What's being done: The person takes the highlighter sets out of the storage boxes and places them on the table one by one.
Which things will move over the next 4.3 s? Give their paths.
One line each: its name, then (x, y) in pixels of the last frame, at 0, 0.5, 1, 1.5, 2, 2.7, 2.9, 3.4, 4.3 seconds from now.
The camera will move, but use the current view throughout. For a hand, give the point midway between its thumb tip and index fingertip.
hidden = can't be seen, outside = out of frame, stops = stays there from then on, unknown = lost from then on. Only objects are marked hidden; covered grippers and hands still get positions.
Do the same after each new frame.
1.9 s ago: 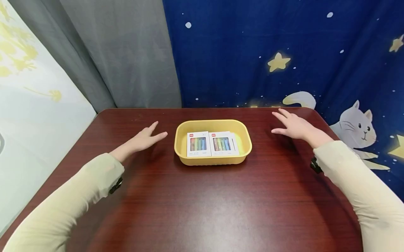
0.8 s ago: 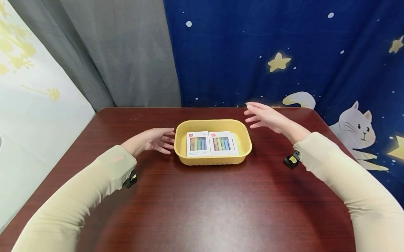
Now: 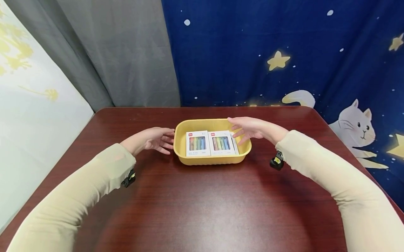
right hand: (225, 120) (223, 124) (222, 127) (219, 127) (217, 128) (220, 129) (220, 130) (216, 131) (222, 126)

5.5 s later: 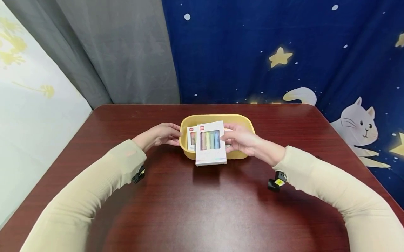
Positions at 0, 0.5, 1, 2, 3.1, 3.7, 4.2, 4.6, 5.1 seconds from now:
white highlighter box: (211, 143) (193, 166) (187, 183) (181, 186) (175, 185) stops
right hand: (214, 134) (198, 155) (190, 175) (184, 180) (187, 175) (191, 175) (195, 169) (199, 151) (203, 123)

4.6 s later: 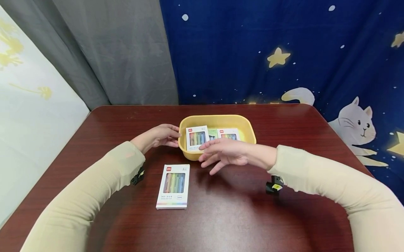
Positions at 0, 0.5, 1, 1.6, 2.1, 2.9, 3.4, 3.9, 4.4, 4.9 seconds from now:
right hand: (198, 152) (202, 124) (207, 109) (205, 114) (201, 121) (198, 124) (199, 124) (200, 130) (198, 134) (199, 131)

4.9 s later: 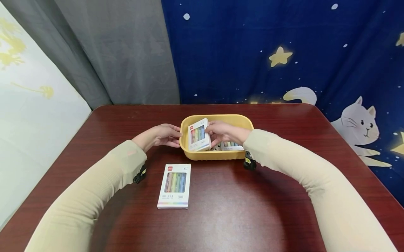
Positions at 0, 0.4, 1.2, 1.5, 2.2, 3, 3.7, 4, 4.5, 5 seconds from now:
white highlighter box: (199, 135) (202, 133) (202, 135) (203, 145) (206, 168) (211, 185) (207, 184) (206, 184) stops
right hand: (200, 131) (204, 127) (207, 129) (208, 137) (209, 158) (215, 178) (212, 179) stops

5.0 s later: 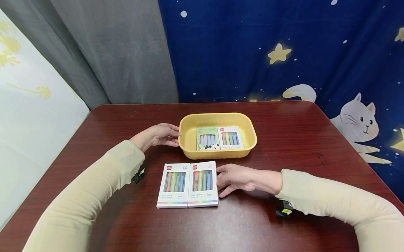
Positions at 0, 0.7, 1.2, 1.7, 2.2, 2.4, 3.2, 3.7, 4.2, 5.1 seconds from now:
right hand: (211, 180) (212, 179) (211, 179) (212, 170) (218, 140) (226, 125) (239, 116) (242, 119) stops

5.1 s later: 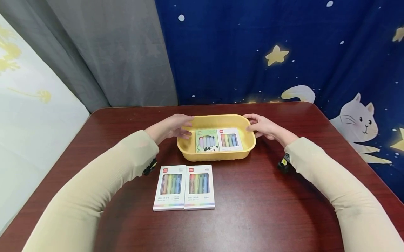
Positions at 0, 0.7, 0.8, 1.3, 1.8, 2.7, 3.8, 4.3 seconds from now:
green panda highlighter box: (206, 141) (206, 141) (206, 141) (209, 140) (210, 141) (211, 139) (212, 136) (215, 133)
left hand: (188, 118) (197, 128) (197, 129) (197, 128) (198, 131) (199, 135) (199, 131) (202, 128)

